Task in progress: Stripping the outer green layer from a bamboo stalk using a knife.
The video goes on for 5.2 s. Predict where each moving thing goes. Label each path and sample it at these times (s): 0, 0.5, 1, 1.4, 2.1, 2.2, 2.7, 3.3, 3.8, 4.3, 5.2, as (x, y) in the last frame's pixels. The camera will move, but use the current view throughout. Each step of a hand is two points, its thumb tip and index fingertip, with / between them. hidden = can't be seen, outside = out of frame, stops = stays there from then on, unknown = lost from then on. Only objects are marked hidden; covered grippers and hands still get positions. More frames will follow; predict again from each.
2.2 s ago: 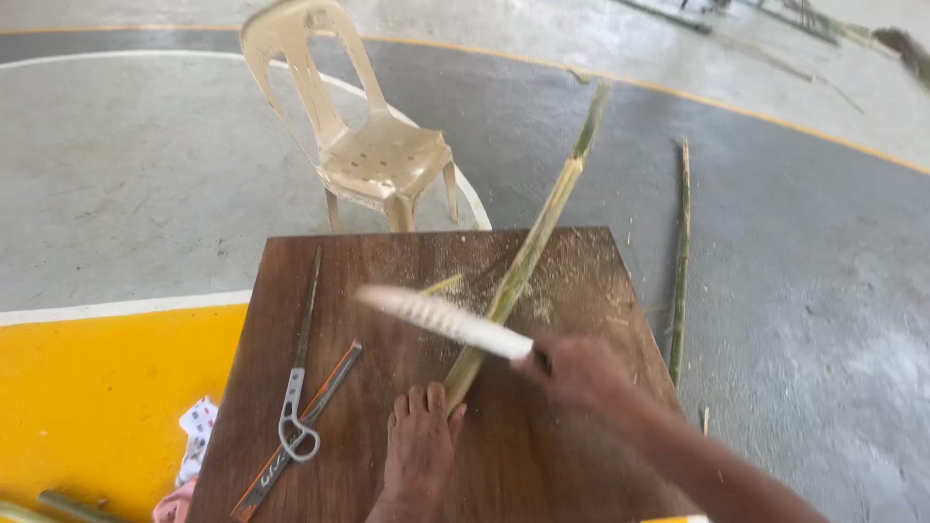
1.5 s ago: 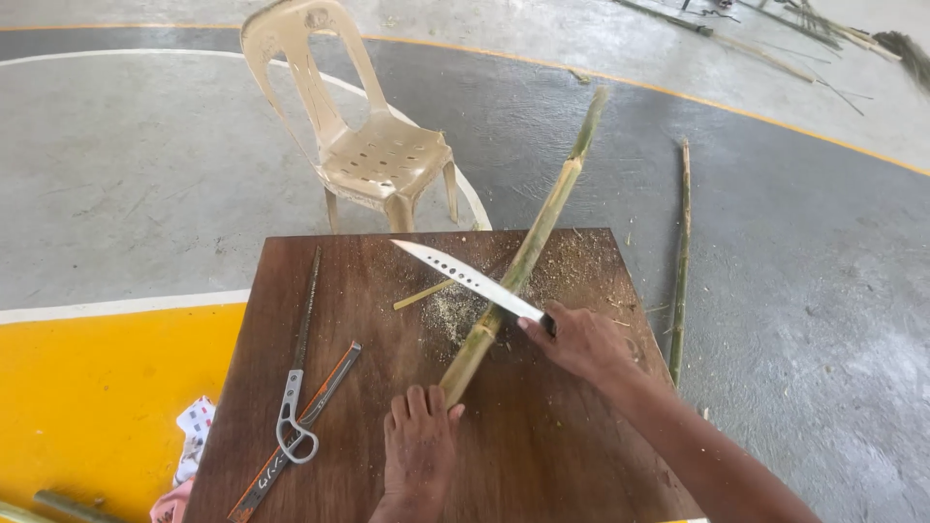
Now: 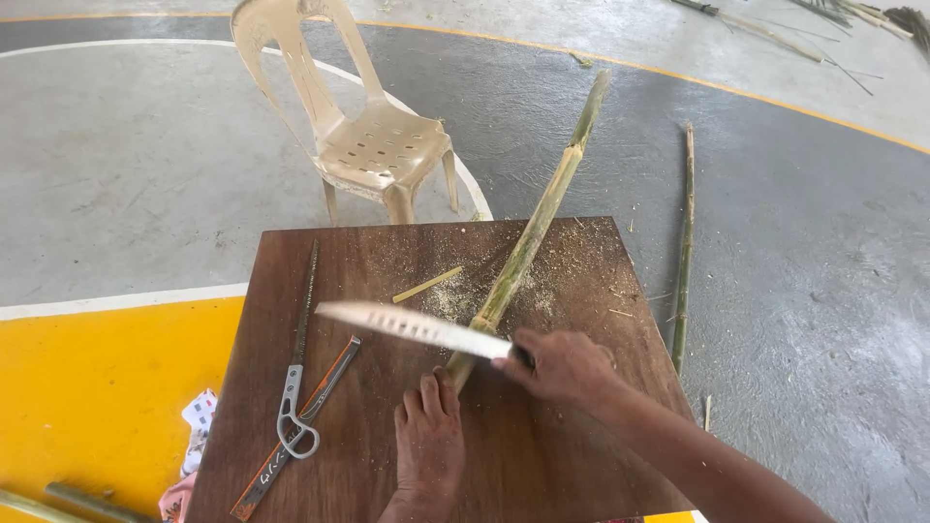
large knife with perforated blade: (443, 334) (477, 281) (487, 270) (438, 334) (435, 344) (452, 312) (448, 324) (482, 268) (482, 270) (482, 268) (480, 289)
left hand: (441, 411)/(432, 367) (460, 395)/(431, 377) (458, 393)/(428, 361) (454, 395)/(430, 376) (452, 401)/(429, 372) (455, 402)/(431, 369) (457, 403)/(431, 372) (458, 399)/(434, 363) stops
right hand: (501, 364)/(526, 358) (519, 317)/(542, 307) (525, 307)/(549, 309) (491, 365)/(519, 352) (491, 372)/(519, 361) (501, 343)/(527, 339) (501, 355)/(528, 342) (520, 311)/(545, 311) (517, 313)/(547, 316) (518, 311)/(546, 311) (525, 328)/(549, 334)

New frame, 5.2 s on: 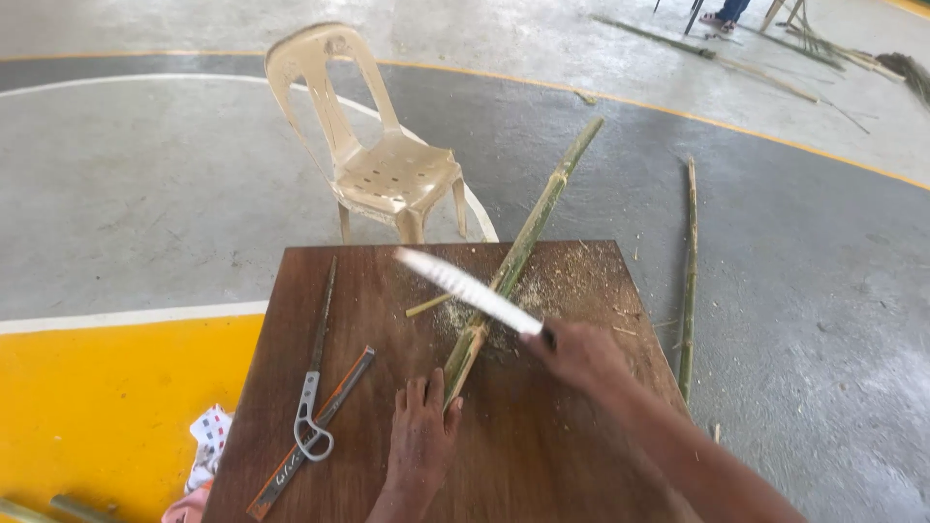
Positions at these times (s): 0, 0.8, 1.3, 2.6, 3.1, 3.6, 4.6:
large knife with perforated blade: (482, 299) (448, 349) (471, 309) (516, 269) (511, 274) (462, 342) (465, 333)
right hand: (526, 336)/(548, 343) (501, 380)/(524, 376) (510, 341)/(534, 344) (547, 306)/(570, 314) (540, 318)/(569, 317) (512, 373)/(539, 373) (514, 368)/(537, 355)

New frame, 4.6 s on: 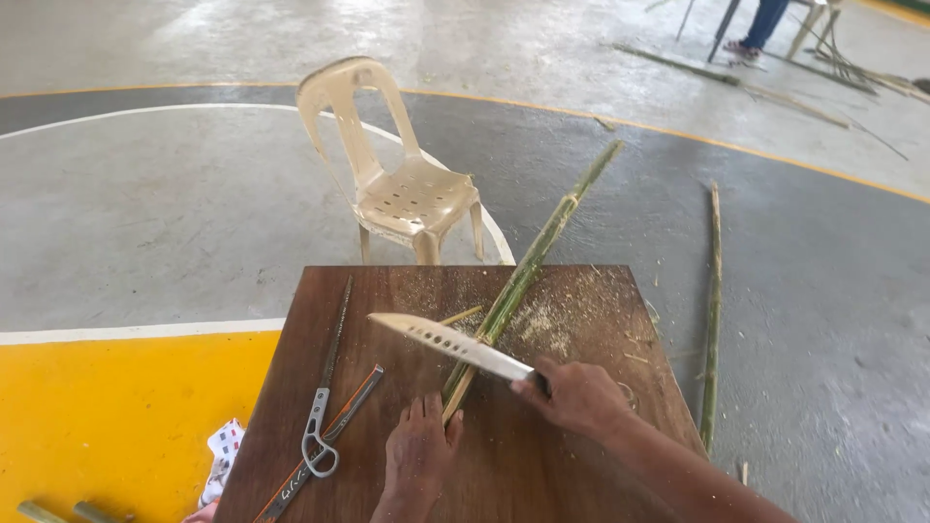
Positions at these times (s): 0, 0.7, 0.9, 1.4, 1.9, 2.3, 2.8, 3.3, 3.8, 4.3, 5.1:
large knife with perforated blade: (471, 352) (467, 355) (465, 341) (455, 351) (443, 377) (453, 355) (500, 299) (479, 326) (462, 347) (471, 354) (464, 345)
right hand: (517, 387)/(542, 375) (522, 386)/(539, 380) (512, 374)/(533, 368) (505, 385)/(530, 377) (499, 403)/(527, 391) (507, 384)/(533, 381) (537, 348)/(564, 337) (520, 358)/(544, 353) (510, 396)/(534, 393) (530, 377)/(555, 381) (506, 403)/(531, 394)

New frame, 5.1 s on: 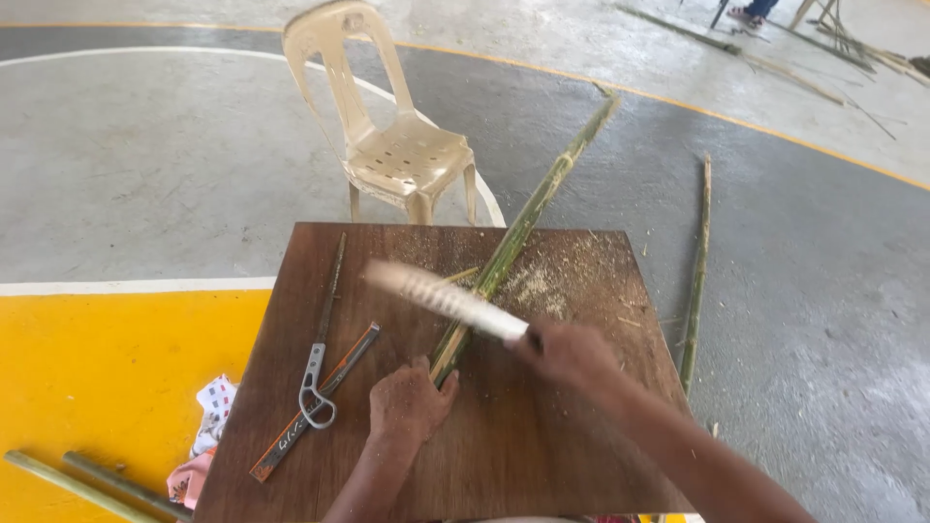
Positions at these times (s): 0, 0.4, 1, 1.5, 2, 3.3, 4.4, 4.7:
large knife with perforated blade: (465, 308) (465, 307) (470, 305) (457, 346) (455, 327) (465, 299) (567, 272) (593, 319)
thick green bamboo stalk: (513, 244) (518, 246) (517, 244) (518, 243) (516, 241) (514, 234) (511, 254) (513, 265)
left hand: (454, 373)/(421, 376) (457, 374)/(427, 379) (458, 366)/(429, 386) (455, 372)/(424, 398) (456, 369)/(426, 385) (447, 362)/(420, 382) (477, 401)/(451, 411) (499, 410)/(486, 422)
right hand: (505, 365)/(528, 359) (508, 337)/(535, 326) (516, 336)/(539, 330) (511, 377)/(513, 347) (517, 353)/(538, 348) (513, 326)/(540, 328) (589, 338)/(606, 322) (607, 380)/(635, 350)

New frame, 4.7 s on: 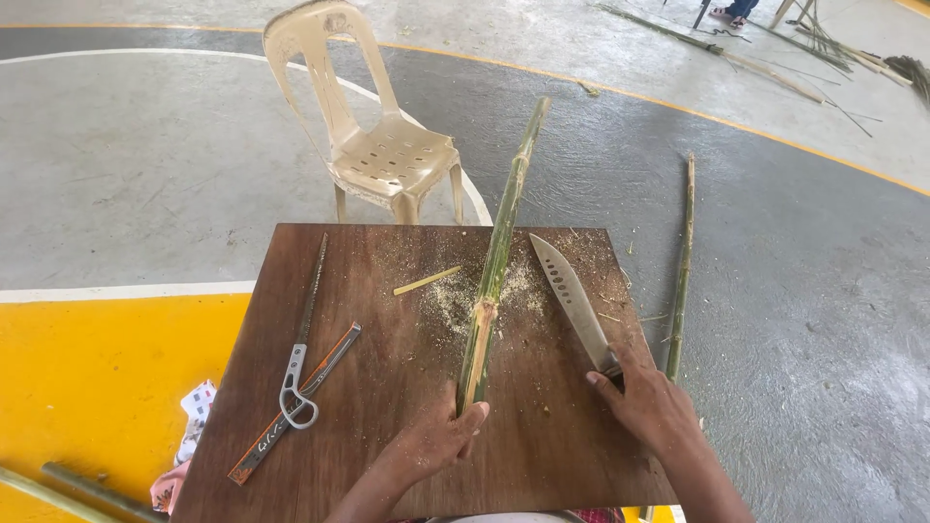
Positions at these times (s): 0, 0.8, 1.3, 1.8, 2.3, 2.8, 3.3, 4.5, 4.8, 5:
large knife with perforated blade: (578, 312) (580, 309) (580, 309) (588, 326) (653, 328) (575, 274) (554, 263) (507, 298) (514, 285) (536, 260)
thick green bamboo stalk: (498, 259) (550, 298) (549, 292) (398, 289) (446, 331) (480, 346) stops
left hand: (484, 402)/(472, 414) (478, 324)/(504, 274) (537, 262)/(549, 255) (388, 293)/(395, 280) (455, 345)/(450, 294) (485, 366)/(483, 317) (472, 363)/(476, 319) (415, 430)/(424, 377) stops
right hand: (591, 371)/(619, 342) (595, 374)/(578, 369) (668, 487)/(664, 448) (614, 404)/(634, 348) (660, 408)/(680, 379) (598, 340)/(620, 306) (596, 314)/(602, 287) (560, 308)/(576, 301) (564, 297)/(580, 292) (571, 283)/(585, 282)

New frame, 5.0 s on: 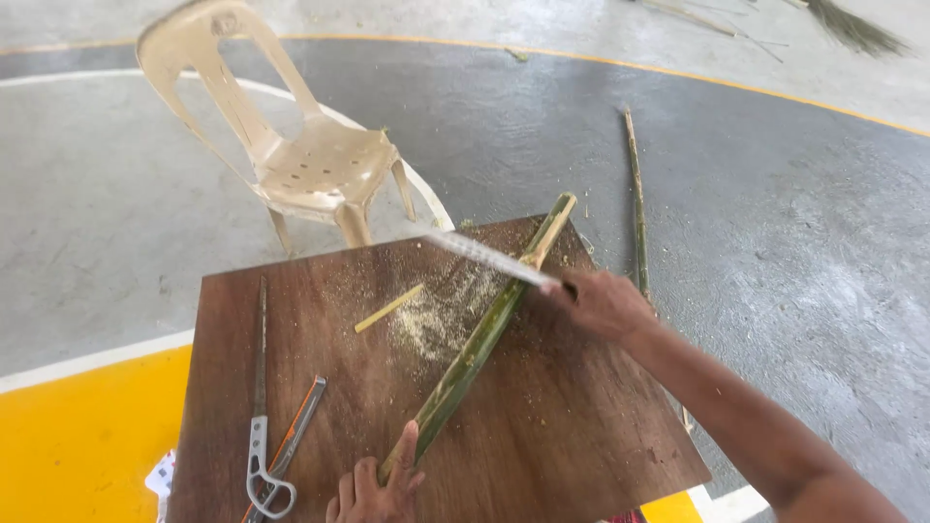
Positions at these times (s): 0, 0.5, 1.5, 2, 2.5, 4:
large knife with perforated blade: (503, 263) (524, 245) (488, 275) (522, 251) (476, 286) (495, 256)
right hand: (548, 288)/(560, 280) (554, 283)/(576, 293) (547, 285)/(567, 290) (554, 288)/(571, 293) (534, 311)/(545, 293) (548, 282)/(556, 277)

